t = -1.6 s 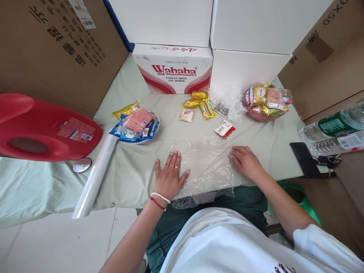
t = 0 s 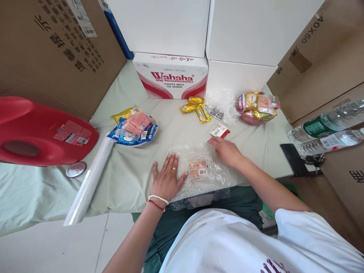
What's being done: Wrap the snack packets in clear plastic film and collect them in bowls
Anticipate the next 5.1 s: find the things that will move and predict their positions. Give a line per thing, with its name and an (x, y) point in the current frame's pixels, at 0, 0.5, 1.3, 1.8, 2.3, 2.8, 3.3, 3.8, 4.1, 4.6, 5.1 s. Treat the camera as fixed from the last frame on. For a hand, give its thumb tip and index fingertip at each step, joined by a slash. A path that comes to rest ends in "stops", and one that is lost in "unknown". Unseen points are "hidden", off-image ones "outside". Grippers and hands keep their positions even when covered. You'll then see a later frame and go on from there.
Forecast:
red and white snack packet: (220, 132) (230, 120) (211, 125) stops
black and white snack packet: (217, 114) (217, 114) (214, 111) (217, 109) (198, 169) (195, 169) (193, 167) (197, 168) (197, 168) (197, 168) (193, 166)
clear plastic film sheet: (201, 174) (201, 174) (201, 174) (201, 174) (201, 174) (201, 174) (201, 174) (201, 174) (198, 173) (196, 162) (194, 159)
left hand: (185, 172)/(178, 155) (185, 172)/(179, 156) (184, 172)/(179, 156) (185, 172)/(178, 156) (184, 172)/(179, 155) (184, 172)/(179, 156) (184, 172)/(179, 156) (167, 185)/(177, 169) (172, 198)/(179, 186) (172, 164)/(170, 169) (168, 161)/(169, 166)
right hand: (216, 151)/(206, 143) (225, 126)/(225, 116) (218, 112)/(220, 109) (222, 111)/(220, 109) (209, 166)/(198, 168) (198, 178)/(191, 162) (197, 174)/(189, 159) (215, 205)/(208, 184) (219, 191)/(211, 191) (218, 157)/(216, 155) (194, 167)/(194, 164)

